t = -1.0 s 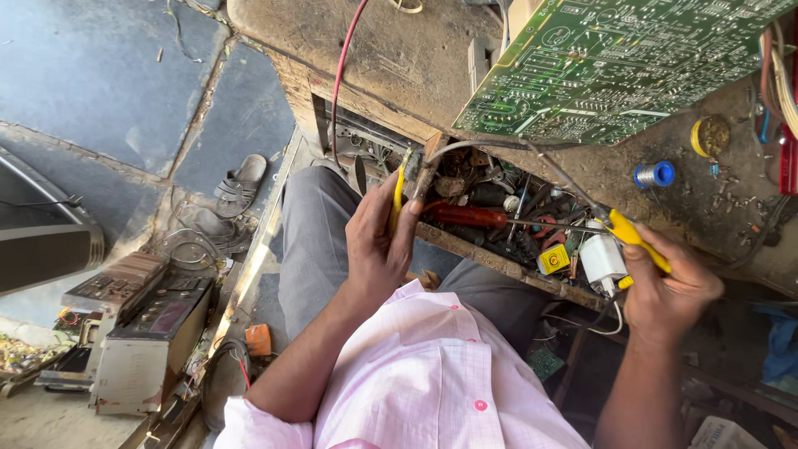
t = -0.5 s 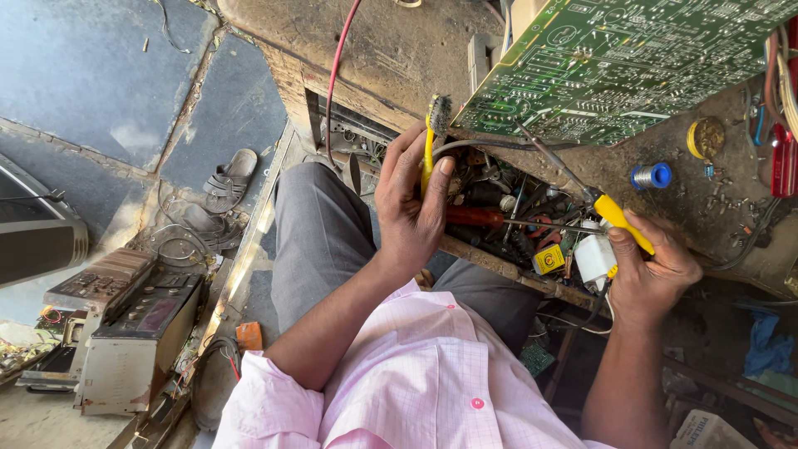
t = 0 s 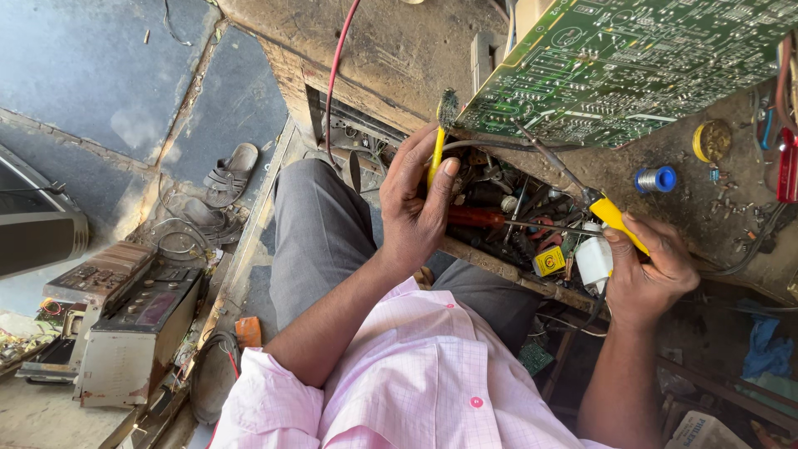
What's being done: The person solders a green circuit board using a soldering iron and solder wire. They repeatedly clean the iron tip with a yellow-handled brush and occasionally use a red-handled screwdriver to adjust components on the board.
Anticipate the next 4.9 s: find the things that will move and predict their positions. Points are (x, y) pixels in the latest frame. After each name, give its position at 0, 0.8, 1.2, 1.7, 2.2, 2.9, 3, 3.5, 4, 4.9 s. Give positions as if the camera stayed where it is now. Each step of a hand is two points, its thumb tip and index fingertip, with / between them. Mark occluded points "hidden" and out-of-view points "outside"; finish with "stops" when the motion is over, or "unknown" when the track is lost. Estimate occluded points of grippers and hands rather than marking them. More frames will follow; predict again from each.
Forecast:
yellow-handled soldering iron: (591, 197) (595, 200) (599, 193) (593, 193) (596, 191) (600, 193) (601, 193) (611, 189) (618, 184) (625, 175)
right hand: (608, 227)/(625, 221) (619, 230)/(632, 224) (625, 221)/(638, 211) (617, 223)/(629, 213) (620, 218)/(633, 207) (623, 221)/(633, 208) (623, 221)/(634, 209) (640, 223)/(655, 199) (656, 214)/(668, 190) (665, 204)/(675, 184)

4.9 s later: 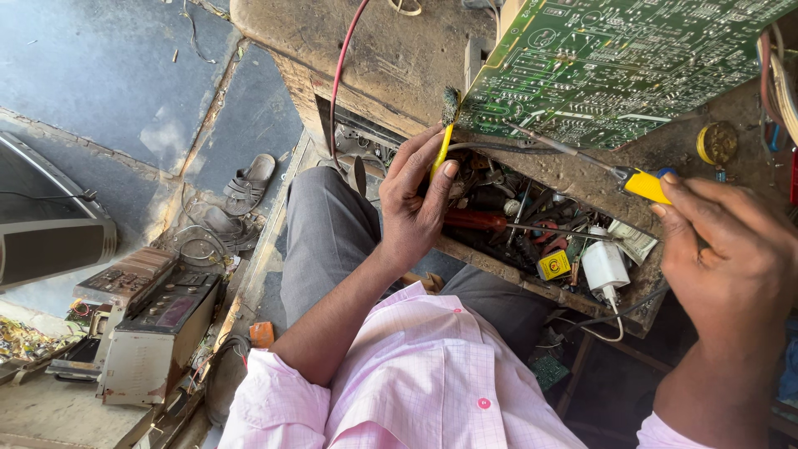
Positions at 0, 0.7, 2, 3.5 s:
yellow-handled brush: (446, 137) (445, 137) (444, 137) (483, 131)
yellow-handled soldering iron: (623, 176) (621, 175) (623, 172) (656, 195)
left hand: (454, 165)/(448, 131) (452, 165)/(448, 131) (425, 181)/(430, 137) (431, 187)/(471, 127)
right hand: (665, 204)/(672, 184) (660, 198)/(669, 175) (669, 207)/(674, 185) (685, 230)/(703, 217)

